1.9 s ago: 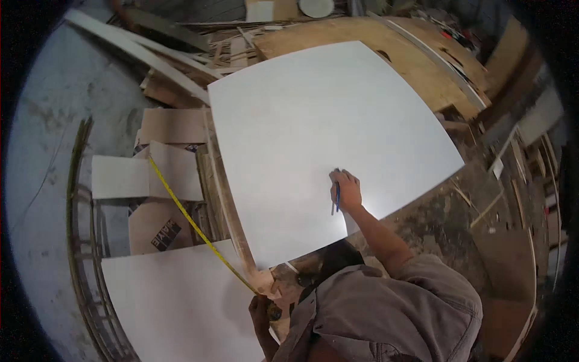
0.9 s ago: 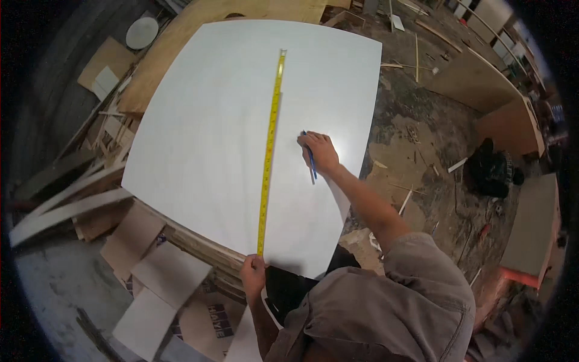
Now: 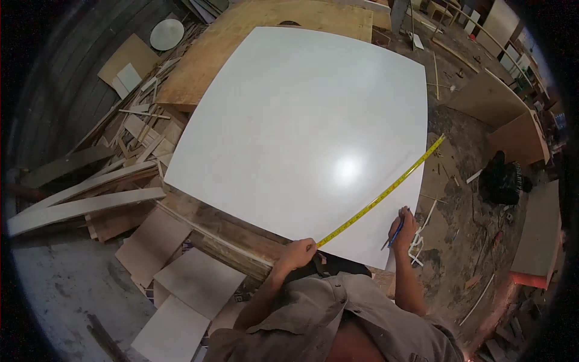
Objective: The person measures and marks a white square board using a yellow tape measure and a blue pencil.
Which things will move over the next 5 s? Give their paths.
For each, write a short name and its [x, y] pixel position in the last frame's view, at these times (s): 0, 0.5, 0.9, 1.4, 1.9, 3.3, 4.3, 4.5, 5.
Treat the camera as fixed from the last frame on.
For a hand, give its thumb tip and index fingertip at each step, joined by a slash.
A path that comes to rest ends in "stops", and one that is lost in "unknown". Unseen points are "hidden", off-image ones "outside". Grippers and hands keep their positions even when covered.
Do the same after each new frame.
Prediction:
yellow tape measure: [376, 201] [360, 203] [316, 174] [218, 97] [226, 79] [186, 112] [291, 162] [262, 201] [243, 220]
blue pencil: [397, 231] [406, 231] [383, 253] [343, 243] [325, 249] [331, 251] [279, 183] [274, 207] [264, 242]
left hand: [315, 246]/[313, 247] [291, 225]/[288, 225] [247, 195]/[246, 195] [207, 124]/[206, 126] [217, 104]/[217, 105] [169, 169]/[170, 169] [218, 193]/[220, 193] [216, 196]/[219, 196] [211, 197]/[212, 196]
right hand: [400, 219]/[405, 209] [407, 217]/[418, 211] [392, 247]/[405, 246] [353, 235]/[367, 233] [333, 239]/[346, 239] [338, 242]/[352, 242] [282, 169]/[290, 157] [275, 194]/[280, 187] [256, 224]/[261, 224]

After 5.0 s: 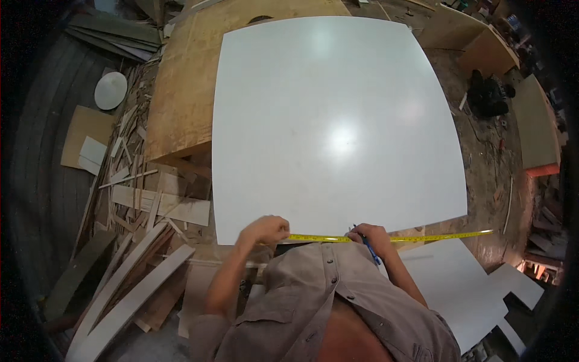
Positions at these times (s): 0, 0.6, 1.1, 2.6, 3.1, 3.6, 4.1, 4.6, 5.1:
yellow tape measure: [337, 239] [323, 232] [294, 199] [308, 235] [316, 228] [328, 236] [344, 234] [320, 228] [311, 178]
blue pencil: [369, 247] [358, 239] [302, 216] [419, 209] [443, 213] [454, 206] [439, 208] [401, 213] [385, 176]
left hand: [288, 235]/[286, 233] [256, 234]/[256, 233] [238, 230]/[237, 231] [203, 230]/[213, 233] [210, 225]/[201, 226] [217, 236]/[207, 238] [219, 235]/[213, 236] [220, 233]/[211, 233] [215, 187]/[206, 188]
right hand: [354, 235]/[355, 232] [339, 229]/[348, 228] [296, 203]/[303, 192] [402, 226]/[402, 228] [426, 228]/[427, 231] [438, 218]/[441, 224] [429, 227]/[431, 225] [392, 218]/[395, 209] [380, 173]/[383, 165]

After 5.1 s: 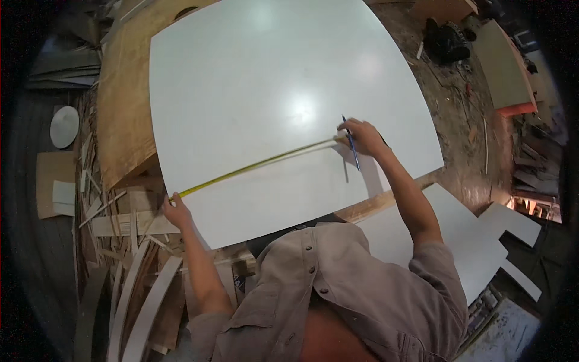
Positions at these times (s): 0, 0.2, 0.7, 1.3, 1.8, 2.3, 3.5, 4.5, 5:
yellow tape measure: [271, 160] [269, 137] [246, 81] [249, 71] [257, 68] [274, 61] [276, 60] [231, 73] [232, 73]
blue pencil: [351, 144] [356, 129] [326, 76] [322, 67] [317, 73] [312, 75] [317, 64] stops
left hand: [179, 191]/[171, 194] [175, 163]/[166, 165] [168, 109]/[161, 113] [165, 102]/[161, 106] [209, 82]/[207, 79] [266, 63]/[267, 62] [267, 63]/[269, 62] stops
right hand: [345, 142]/[347, 133] [344, 121]/[344, 118] [322, 68]/[321, 65] [316, 58]/[316, 56] [315, 59]/[316, 57] [310, 57]/[309, 54] [311, 56]/[310, 48] [308, 61]/[308, 54] [309, 63]/[309, 53]

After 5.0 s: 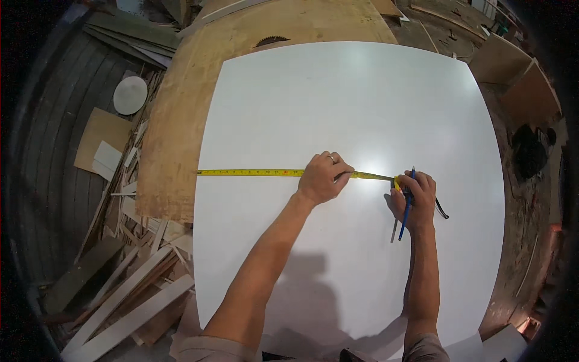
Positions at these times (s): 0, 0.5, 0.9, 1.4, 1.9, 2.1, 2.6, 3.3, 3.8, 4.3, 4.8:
yellow tape measure: [294, 173] [291, 173] [295, 173] [295, 173] [294, 173] [297, 172] [358, 175] stops
blue pencil: [407, 205] [407, 204] [407, 204] [405, 204] [397, 222] [375, 231] [377, 218] [380, 214] stops
right hand: [395, 192]/[401, 180] [395, 192]/[401, 179] [394, 192]/[400, 178] [392, 196]/[398, 178] [387, 201]/[386, 188] [359, 212]/[360, 193] [370, 192]/[375, 187] [368, 190]/[374, 197] stops

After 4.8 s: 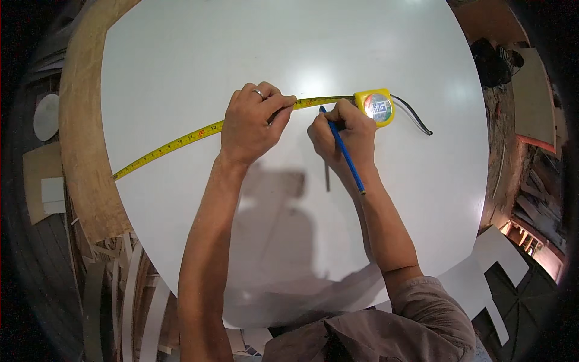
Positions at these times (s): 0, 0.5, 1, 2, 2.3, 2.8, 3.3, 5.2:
yellow tape measure: [303, 103] [301, 103] [301, 102] [218, 157] [210, 227] [207, 265] [247, 246] [306, 266]
blue pencil: [343, 150] [342, 151] [340, 151] [313, 188] [294, 254] [291, 279] [323, 294] [336, 318]
left hand: [284, 109]/[289, 102] [285, 110]/[289, 101] [286, 108]/[289, 102] [291, 152]/[287, 148] [270, 229]/[270, 223] [256, 265]/[255, 261] [256, 287]/[250, 277] [265, 229]/[241, 210]
right hand: [322, 121]/[336, 127] [325, 119]/[339, 130] [321, 120]/[336, 128] [313, 170]/[314, 158] [291, 240]/[291, 231] [287, 269]/[288, 264] [317, 283]/[321, 279] [338, 302]/[342, 301]

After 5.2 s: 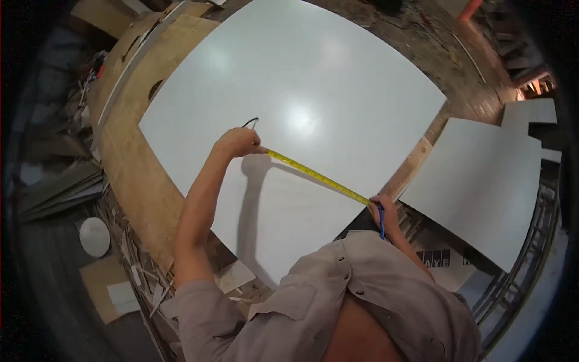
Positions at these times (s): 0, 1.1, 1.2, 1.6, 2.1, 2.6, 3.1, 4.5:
yellow tape measure: [308, 171] [296, 137] [296, 137] [297, 131] [297, 133] [293, 130] [284, 122] [281, 117]
blue pencil: [381, 221] [386, 207] [386, 209] [390, 211] [361, 145] [291, 107] stops
left hand: [263, 153]/[248, 152] [249, 100]/[240, 98] [250, 99]/[241, 97] [250, 96]/[242, 90] [250, 97]/[243, 92] [249, 97]/[243, 92] [246, 94]/[243, 92] [245, 92]/[239, 89]
right hand: [370, 204]/[372, 201] [376, 209]/[374, 202] [376, 209]/[375, 202] [378, 211]/[379, 204] [345, 137]/[342, 129] [271, 102]/[273, 103] [272, 107]/[277, 106] [271, 108]/[279, 106]

